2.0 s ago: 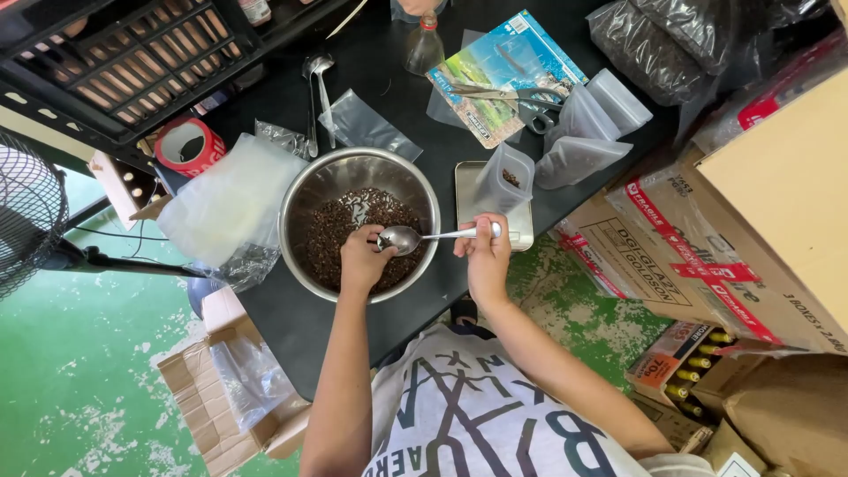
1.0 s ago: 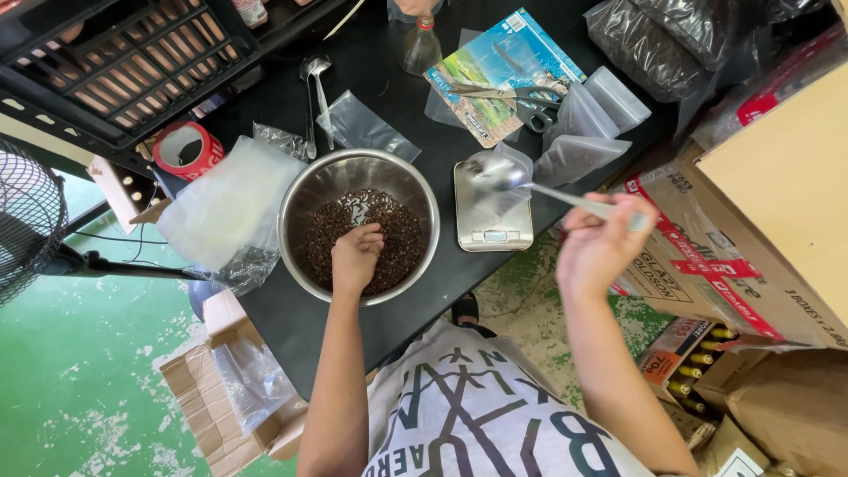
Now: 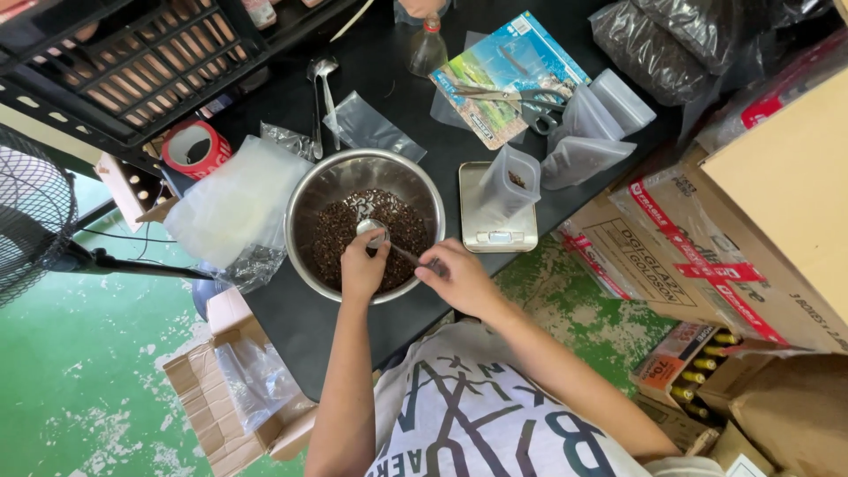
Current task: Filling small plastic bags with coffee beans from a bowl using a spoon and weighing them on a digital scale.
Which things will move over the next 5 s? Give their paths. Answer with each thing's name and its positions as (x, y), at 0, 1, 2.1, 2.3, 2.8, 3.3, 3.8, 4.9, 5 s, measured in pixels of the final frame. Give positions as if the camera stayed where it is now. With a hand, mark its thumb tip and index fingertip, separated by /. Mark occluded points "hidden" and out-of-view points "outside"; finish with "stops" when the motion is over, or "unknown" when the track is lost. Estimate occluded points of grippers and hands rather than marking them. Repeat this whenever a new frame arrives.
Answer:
metal spoon: (398, 249) (371, 237) stops
small clear zip pouch: (506, 187) (531, 204) (515, 91) (503, 97) (504, 81) stops
small clear zip pouch: hidden hidden hidden hidden hidden hidden (291, 155) (316, 177) (323, 179)
left hand: (386, 241)/(384, 230) (527, 170)/(532, 169) (488, 75)/(493, 72) (473, 99)/(476, 94) (273, 191)/(253, 174) (304, 206)/(305, 191) (307, 197)/(312, 189) (321, 197)/(324, 202) (323, 192)/(325, 195)
right hand: (419, 271)/(423, 263) (537, 169)/(541, 175) (549, 189)/(546, 198) (564, 175)/(557, 182) (393, 193)/(388, 204) (373, 247)/(368, 256) (290, 195)/(297, 183) (342, 188)/(338, 194) (341, 192)/(339, 197)

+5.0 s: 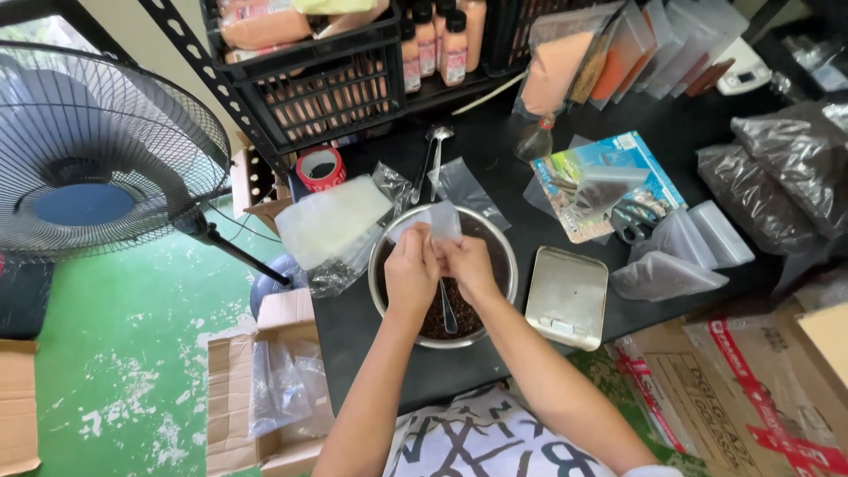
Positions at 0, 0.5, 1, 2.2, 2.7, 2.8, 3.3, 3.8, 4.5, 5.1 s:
metal spoon: (444, 297) (444, 297) (444, 297) (444, 297) (444, 297) (439, 280) (454, 252) (451, 247) (476, 237) (459, 226)
small clear zip pouch: (427, 225) (441, 239) (454, 252) (440, 259) (374, 280) (391, 270) (394, 309) (385, 302) (379, 256) (423, 254)
left hand: (426, 236)/(426, 239) (452, 236)/(439, 230) (402, 264)/(409, 258) (377, 250)/(388, 251) (415, 291)/(412, 231) (405, 272)/(387, 222) (383, 253)/(378, 262) (370, 257)/(365, 268) (391, 246)/(343, 219) (450, 275)/(399, 222)
right hand: (435, 241)/(431, 245) (454, 250)/(450, 251) (485, 265)/(480, 240) (474, 274)/(471, 250) (441, 260)/(445, 262) (439, 295)/(450, 303) (478, 262)/(475, 263) (472, 231)/(467, 236) (510, 194)/(506, 198) (453, 218)/(458, 216)

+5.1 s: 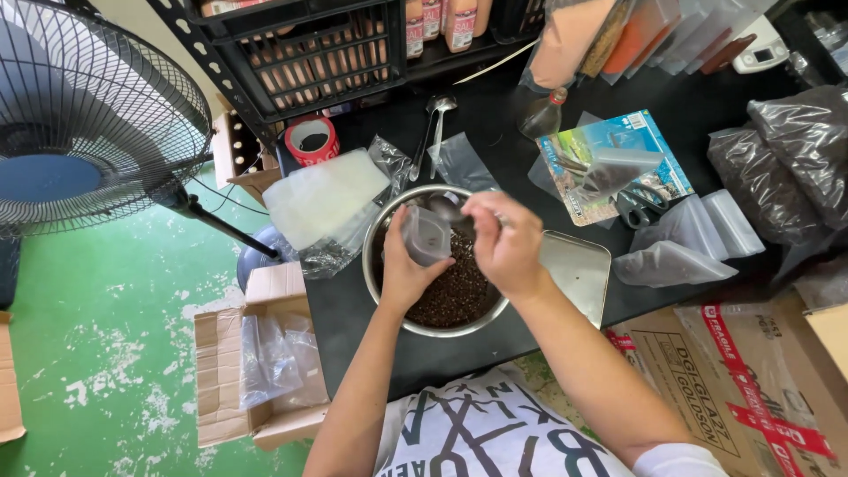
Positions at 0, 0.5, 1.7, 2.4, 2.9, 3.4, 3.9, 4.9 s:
metal spoon: (470, 215) (459, 247) (443, 229) (465, 250) (500, 207) (474, 231) (467, 262) (518, 221)
small clear zip pouch: (425, 238) (390, 246) (422, 248) (378, 251) (403, 245) (422, 251) (394, 254) (430, 253)
left hand: (454, 261)/(401, 204) (424, 257)/(354, 214) (453, 266)/(397, 216) (410, 254)/(342, 211) (434, 261)/(371, 213) (451, 271)/(398, 217) (397, 248)/(356, 203) (457, 274)/(415, 215)
right hand: (465, 206)/(470, 202) (477, 214)/(474, 226) (430, 221)/(438, 217) (491, 222)/(485, 228) (547, 162)/(544, 160) (488, 224)/(479, 233) (484, 239)/(479, 246) (572, 195)/(568, 195)

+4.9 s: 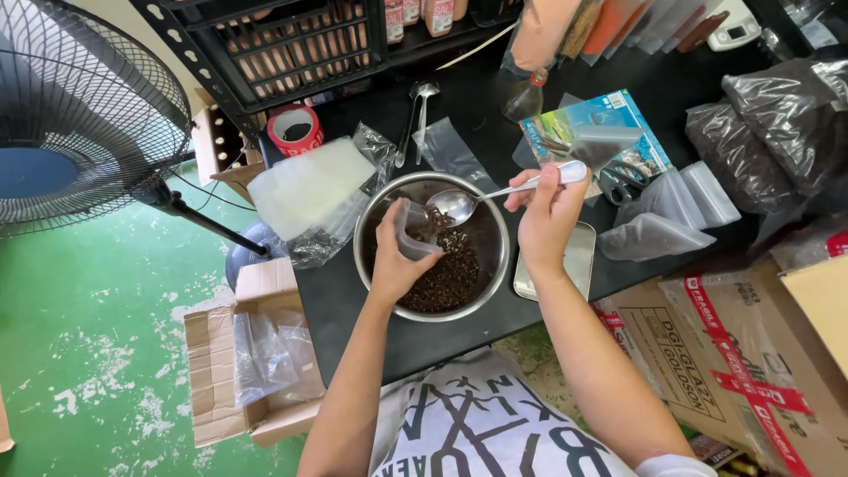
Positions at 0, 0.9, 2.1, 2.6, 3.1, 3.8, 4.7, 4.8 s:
metal spoon: (501, 193) (498, 270) (509, 272) (503, 268) (670, 265) (496, 283) (487, 295) (488, 293)
small clear zip pouch: (417, 233) (589, 232) (575, 241) stops
left hand: (445, 253)/(401, 197) (590, 257)/(591, 188) (538, 253)/(510, 173) (447, 213)/(395, 170) (469, 204)/(449, 185) (444, 231)/(427, 214) (405, 289)/(403, 274) (410, 284)/(410, 277)
right hand: (554, 168)/(550, 169) (488, 293)/(490, 290) (493, 290)/(483, 282) (517, 284)/(501, 276) (664, 318)/(651, 296) (489, 301)/(481, 290) (494, 301)/(480, 295) (498, 300)/(485, 292)

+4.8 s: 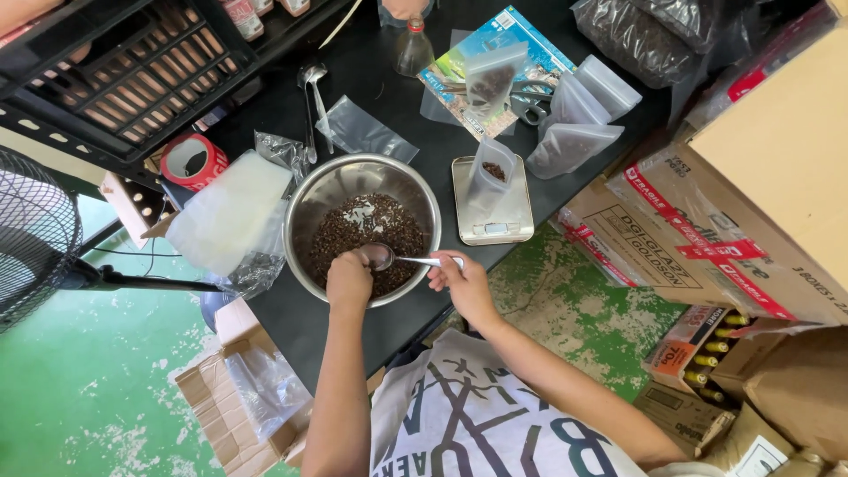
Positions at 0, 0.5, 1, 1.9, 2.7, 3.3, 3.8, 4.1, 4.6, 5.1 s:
metal spoon: (408, 260) (413, 249) (506, 200) (403, 246) (385, 225) stops
small clear zip pouch: (490, 176) (490, 176) (490, 176) (490, 176) (490, 176) (489, 193) (500, 153) (509, 127) (504, 106) (504, 103)
left hand: (365, 271)/(363, 265) (361, 252)/(362, 248) (360, 247)/(360, 245) (370, 260)/(372, 251) (375, 234)/(378, 228) (496, 166)/(501, 163) (484, 119)/(486, 114) (479, 108)/(483, 101) (474, 102)/(478, 96) (460, 134)/(448, 123)
right hand: (445, 258)/(431, 255) (454, 250)/(441, 246) (561, 229)/(546, 212) (433, 258)/(421, 252) (447, 236)/(450, 225) (499, 157)/(494, 157) (536, 149)/(531, 153) (550, 127)/(550, 123) (544, 187)/(538, 172) (497, 198)/(512, 199)

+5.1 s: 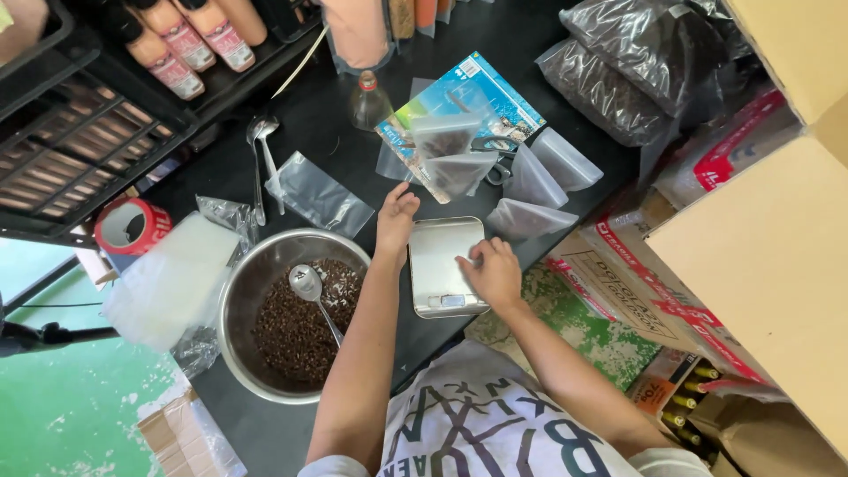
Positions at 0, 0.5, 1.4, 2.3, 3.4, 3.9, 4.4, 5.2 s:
small clear zip pouch: hidden hidden (230, 297) (224, 283) (297, 303) (306, 298) (320, 303) (292, 328)
left hand: (416, 199)/(406, 183) (372, 217)/(371, 200) (224, 305)/(215, 302) (265, 318)/(260, 309) (254, 312)/(248, 310) (265, 302)/(246, 296) (271, 312)/(272, 301) (235, 344)/(255, 335)
right hand: (459, 261)/(474, 261) (456, 254)/(484, 245) (372, 303)/(384, 318) (238, 310)/(235, 324) (330, 324)/(335, 295) (332, 329)/(328, 289) (344, 326)/(340, 288) (316, 342)/(307, 309)

